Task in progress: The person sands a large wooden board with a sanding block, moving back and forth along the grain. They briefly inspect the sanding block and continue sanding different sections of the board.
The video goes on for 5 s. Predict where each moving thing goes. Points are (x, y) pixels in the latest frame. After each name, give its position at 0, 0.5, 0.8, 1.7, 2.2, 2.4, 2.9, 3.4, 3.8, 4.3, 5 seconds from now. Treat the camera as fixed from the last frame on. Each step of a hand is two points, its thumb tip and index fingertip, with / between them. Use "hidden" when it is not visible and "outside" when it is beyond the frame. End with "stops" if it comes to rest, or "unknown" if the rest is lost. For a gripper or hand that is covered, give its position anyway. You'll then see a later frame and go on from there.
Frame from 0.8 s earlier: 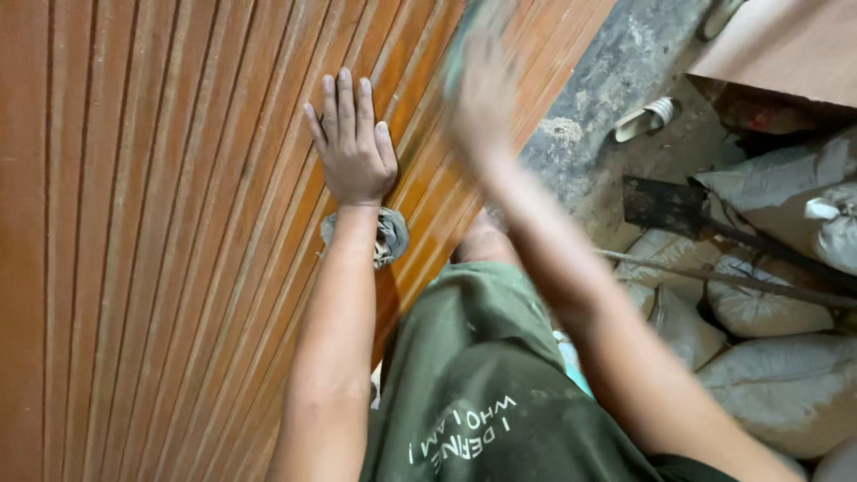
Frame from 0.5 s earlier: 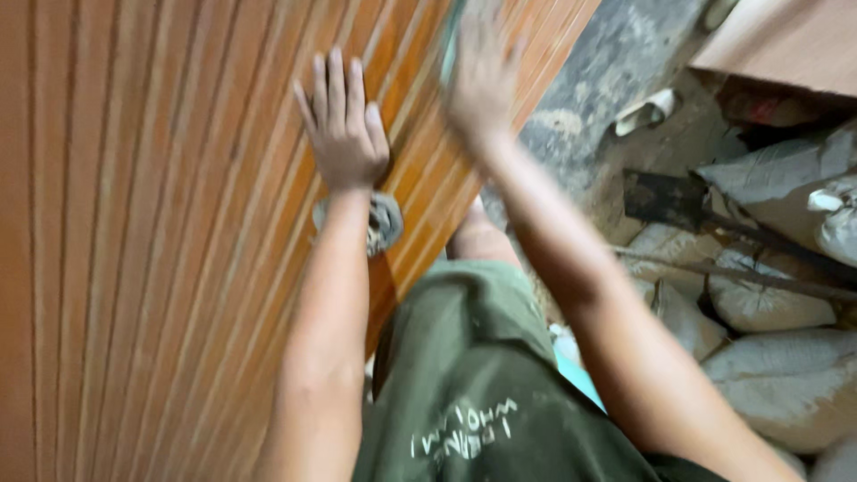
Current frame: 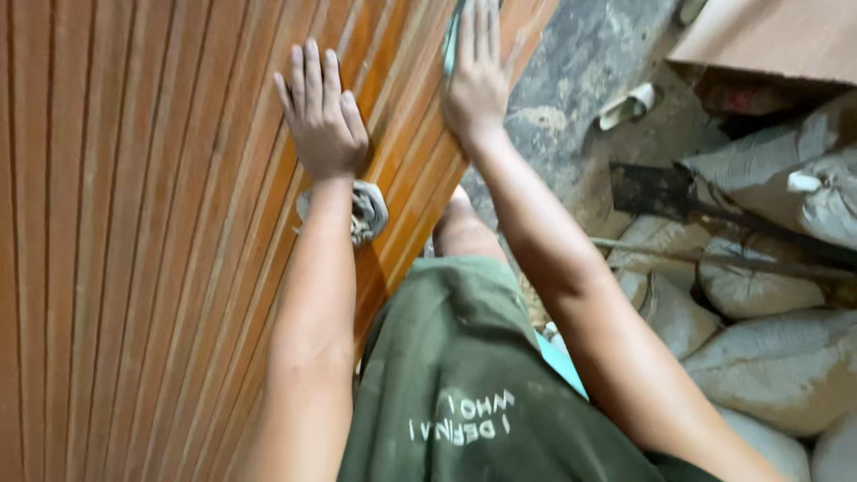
green sanding block: (461, 36) (444, 144) (430, 120) (389, 149) (373, 179) (361, 150) (368, 140) (369, 151) (344, 233) (331, 262) (358, 243)
crumpled gray rag: (348, 212) (348, 212) (325, 242) (426, 253) (437, 261) (438, 240) (402, 258) (413, 258) (412, 274) (395, 266) (407, 273)
left hand: (345, 95)/(328, 52) (374, 119)/(338, 88) (363, 201)/(316, 202) (398, 225)/(400, 223) (410, 228)/(417, 229) (408, 210)/(409, 208) (371, 235)/(378, 215) (386, 238)/(395, 216) (390, 255)/(398, 234) (374, 250)/(383, 227) (387, 259)/(391, 234)
right hand: (445, 80)/(466, 27) (462, 171)/(435, 139) (454, 116)/(413, 123) (401, 145)/(379, 184) (386, 159)/(365, 200) (379, 141)/(352, 178) (392, 135)/(358, 166) (393, 151)/(358, 179) (362, 221)/(334, 252) (351, 247)/(325, 276) (383, 234)/(354, 268)

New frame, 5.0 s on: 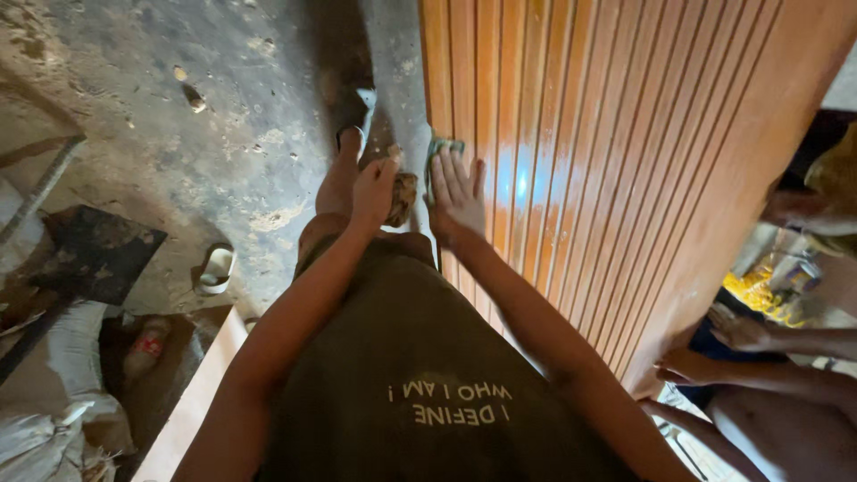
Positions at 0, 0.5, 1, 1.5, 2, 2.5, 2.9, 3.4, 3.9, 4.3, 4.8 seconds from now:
green sanding block: (443, 167) (436, 142) (438, 134) (447, 103) (442, 40) outside outside outside outside outside (463, 126)
crumpled gray rag: (399, 190) (384, 181) (372, 164) (361, 131) outside outside outside outside outside outside outside
left hand: (398, 149)/(399, 162) (382, 143)/(391, 155) (366, 122)/(375, 141) (347, 87)/(366, 101) outside outside outside outside outside outside outside
right hand: (421, 179)/(434, 137) (417, 155)/(430, 106) (411, 146)/(427, 96) (434, 111)/(444, 58) (416, 63)/(438, 2) (411, 7)/outside outside outside outside (398, 4)/outside (432, 115)/(488, 99)

